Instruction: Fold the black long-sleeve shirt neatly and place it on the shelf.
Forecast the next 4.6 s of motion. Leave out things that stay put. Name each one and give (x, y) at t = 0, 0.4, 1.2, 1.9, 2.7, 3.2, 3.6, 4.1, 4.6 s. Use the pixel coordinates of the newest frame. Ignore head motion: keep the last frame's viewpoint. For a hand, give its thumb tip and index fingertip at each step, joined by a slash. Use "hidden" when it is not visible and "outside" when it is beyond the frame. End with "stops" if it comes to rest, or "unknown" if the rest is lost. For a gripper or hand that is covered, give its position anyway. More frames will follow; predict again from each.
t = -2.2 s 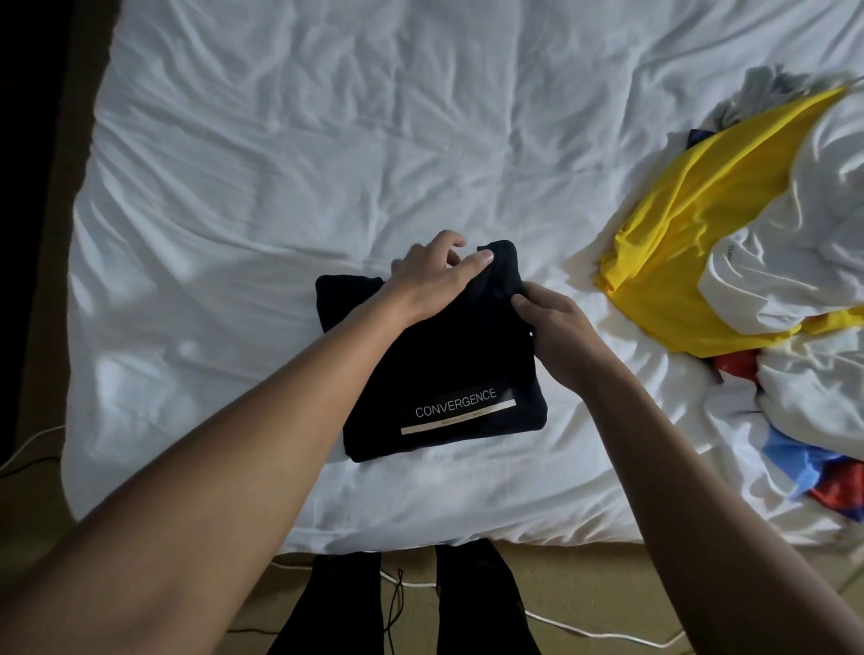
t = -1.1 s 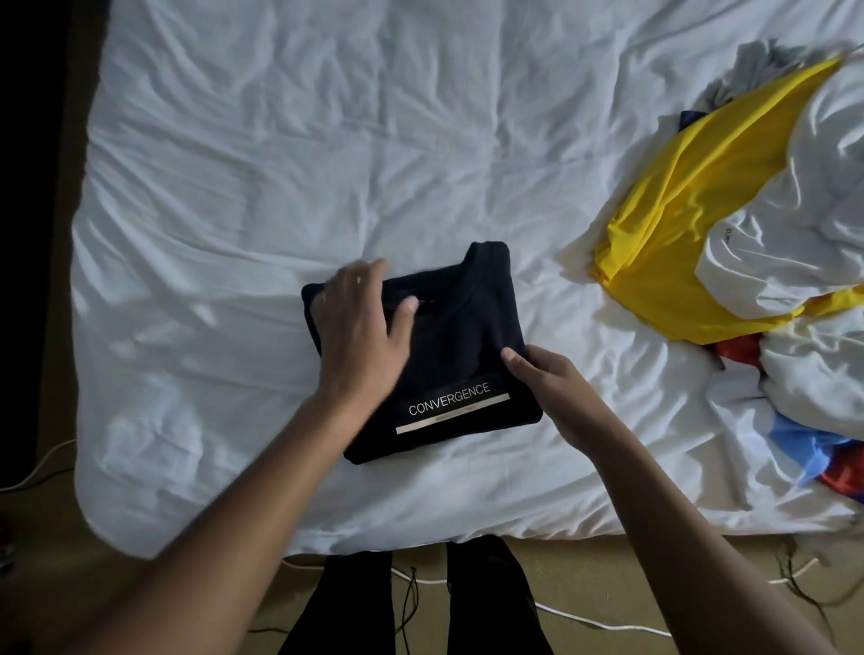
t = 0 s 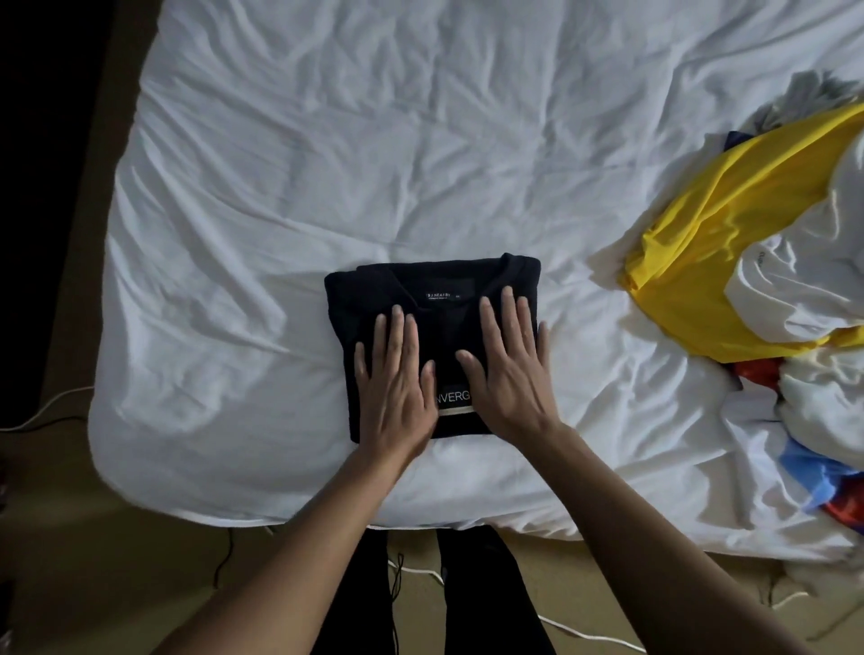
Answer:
black CONVERGENCE shirt: (436, 348) (437, 341) (435, 344) (444, 347) (215, 424) hidden hidden hidden hidden
left hand: (428, 361)/(409, 318) (412, 340)/(406, 292) (368, 343)/(322, 316) (399, 353)/(374, 303) (90, 454)/outside unknown
right hand: (466, 347)/(491, 299) (471, 322)/(500, 279) (516, 343)/(537, 308) (504, 348)/(525, 306) (432, 320)/(422, 211) unknown

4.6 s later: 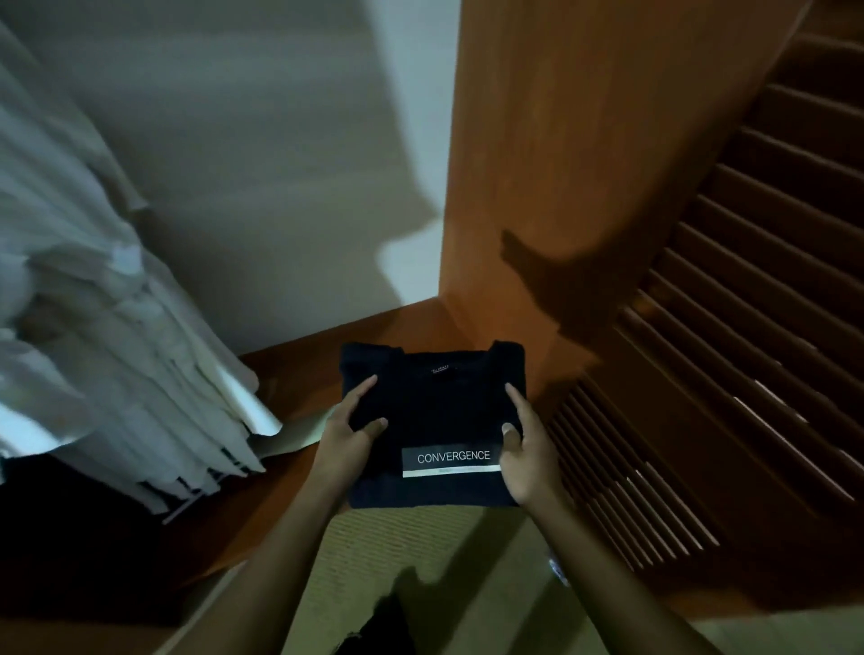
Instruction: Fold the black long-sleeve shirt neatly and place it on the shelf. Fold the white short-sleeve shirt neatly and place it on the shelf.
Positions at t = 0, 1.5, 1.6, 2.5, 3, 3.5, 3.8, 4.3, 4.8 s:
black CONVERGENCE shirt: (435, 425) (415, 316) (417, 313) (422, 314) (422, 314) (422, 314) hidden hidden hidden
left hand: (382, 419)/(376, 375) (397, 335)/(377, 324) (407, 341)/(389, 327) unknown
right hand: (506, 427)/(506, 385) (435, 322)/(438, 306) (421, 330)/(424, 314) (434, 333)/(435, 322) unknown

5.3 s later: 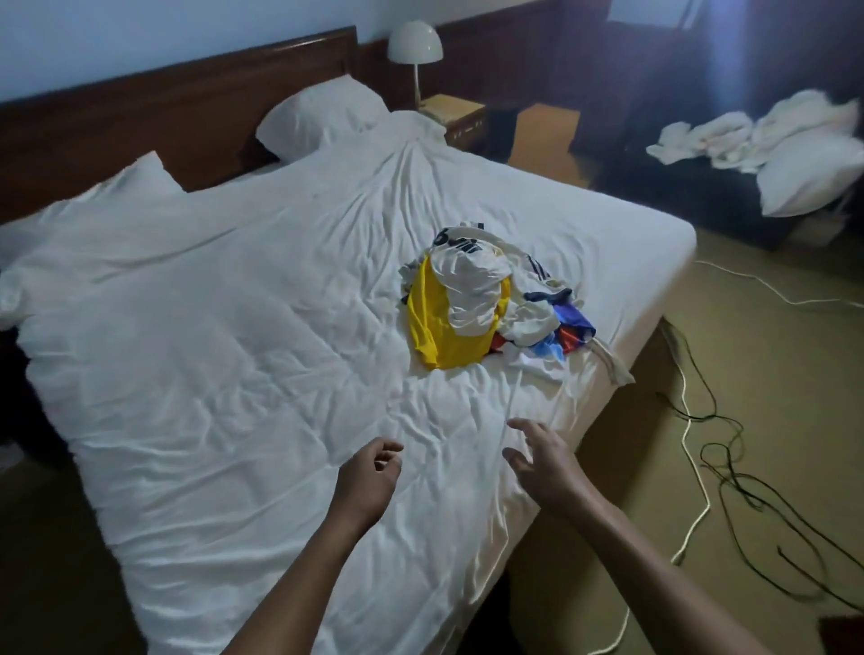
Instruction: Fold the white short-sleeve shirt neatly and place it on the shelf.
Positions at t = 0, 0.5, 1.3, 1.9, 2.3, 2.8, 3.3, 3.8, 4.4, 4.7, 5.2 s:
white number 14 jersey: (473, 277) (473, 277) (464, 267) (365, 394) (262, 408) (314, 371) (300, 352) (199, 340) (225, 313) (267, 348) (241, 360)
left hand: (398, 457)/(405, 452) (431, 409)/(414, 392) (421, 391)/(399, 379) (359, 287)/(362, 284) (87, 225)/(128, 255) (47, 342)/(25, 327) (197, 254)/(183, 255) outside outside (43, 266)/(51, 279) (78, 355)/(81, 347)
right hand: (504, 453)/(507, 424) (494, 332)/(491, 319) (455, 316)/(456, 319) (371, 349)/(382, 294) (339, 370)/(354, 372) (270, 220)/(280, 226) (309, 278)/(313, 255) (315, 172)/(303, 176) (317, 110)/(323, 132) (286, 144)/(299, 153) (245, 236)/(255, 236)

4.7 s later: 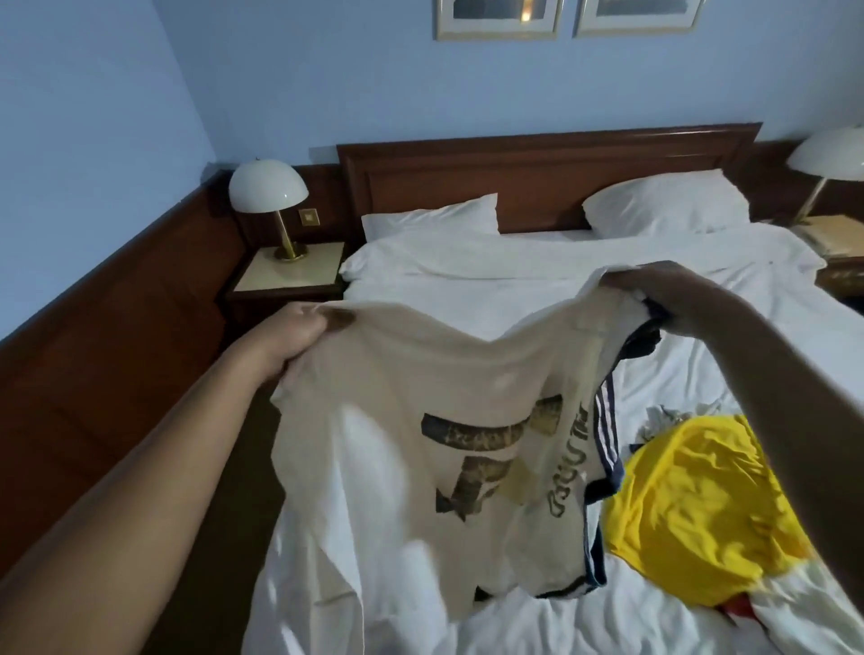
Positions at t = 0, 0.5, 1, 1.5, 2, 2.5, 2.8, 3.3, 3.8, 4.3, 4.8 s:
white number 14 jersey: (459, 452) (442, 412) (439, 451) (439, 436) (446, 507) (445, 511) (444, 515) (439, 531) (442, 529) (451, 531) (467, 537)
left hand: (355, 314)/(355, 322) (353, 346)/(357, 341) (356, 485)/(325, 488) (333, 479)/(334, 482) (309, 646)/(309, 651) (322, 608)/(316, 615) (297, 635)/(294, 637) outside/(382, 651) outside/(508, 634) (523, 640)/(527, 633) outside/(554, 652)
right hand: (599, 282)/(608, 294) (512, 318)/(520, 317) (523, 524)/(558, 543) (559, 476)/(570, 487) (589, 604)/(616, 602) (597, 599)/(607, 617) (612, 631)/(624, 637) outside (603, 627)/(610, 645) (613, 531)/(615, 534) (586, 536)/(600, 504)

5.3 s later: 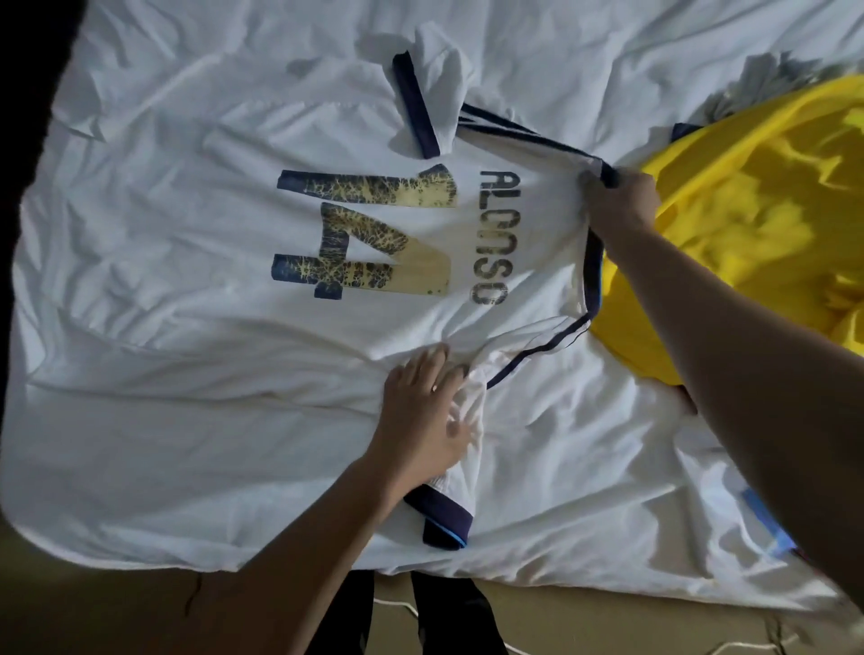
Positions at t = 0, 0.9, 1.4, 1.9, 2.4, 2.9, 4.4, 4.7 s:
white number 14 jersey: (304, 240) (298, 241) (294, 237) (293, 235) (294, 239) (296, 238) (297, 226) (287, 222)
left hand: (457, 426)/(457, 378) (405, 494)/(434, 474) (372, 317)/(370, 333) (381, 369)/(361, 371) (368, 378)/(361, 378) (374, 288)/(373, 299) (366, 230)/(358, 261) (365, 190)/(357, 187)
right hand: (587, 177)/(587, 190) (511, 412)/(515, 354) (484, 359)/(502, 343) (527, 368)/(525, 356) (503, 369)/(529, 379) (533, 352)/(549, 357) (471, 216)/(493, 233) (457, 216)/(471, 218)

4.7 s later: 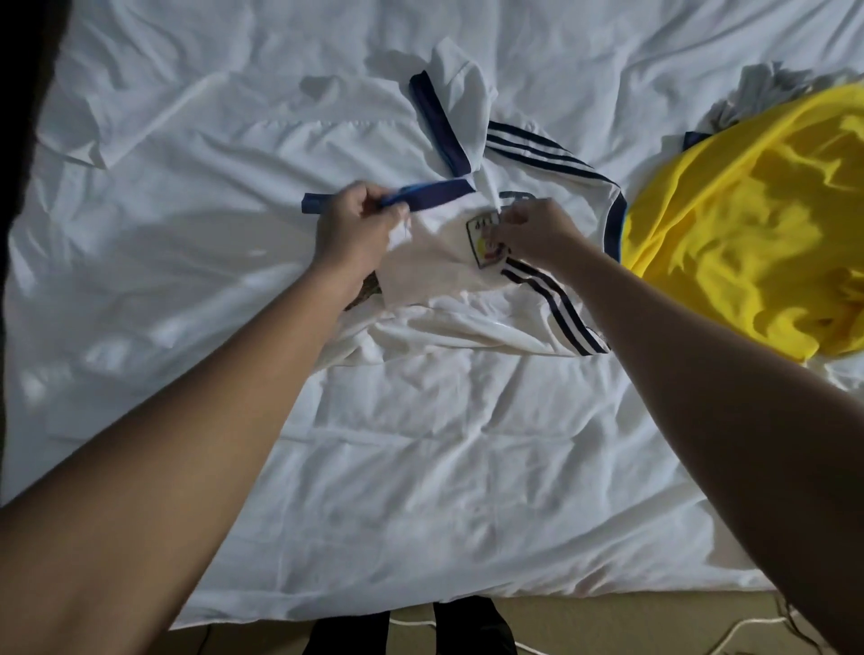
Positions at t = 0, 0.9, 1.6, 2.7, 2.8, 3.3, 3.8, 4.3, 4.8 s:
white number 14 jersey: (317, 246) (329, 248) (332, 246) (328, 257) (324, 261) (283, 257) (303, 247) stops
left hand: (400, 210)/(393, 206) (421, 320)/(389, 291) (361, 347)/(346, 345) (210, 410)/(201, 376) (161, 408)/(161, 385) (0, 302)/outside (74, 308)/(73, 321) (65, 273)/(60, 275) (61, 245)/(66, 258)
right hand: (488, 230)/(501, 231) (543, 293)/(555, 280) (617, 357)/(606, 358) (321, 391)/(310, 337) (308, 380)/(303, 348) (320, 353)/(322, 332) (360, 316)/(367, 318) (350, 277)/(364, 288) (333, 273)/(353, 271)

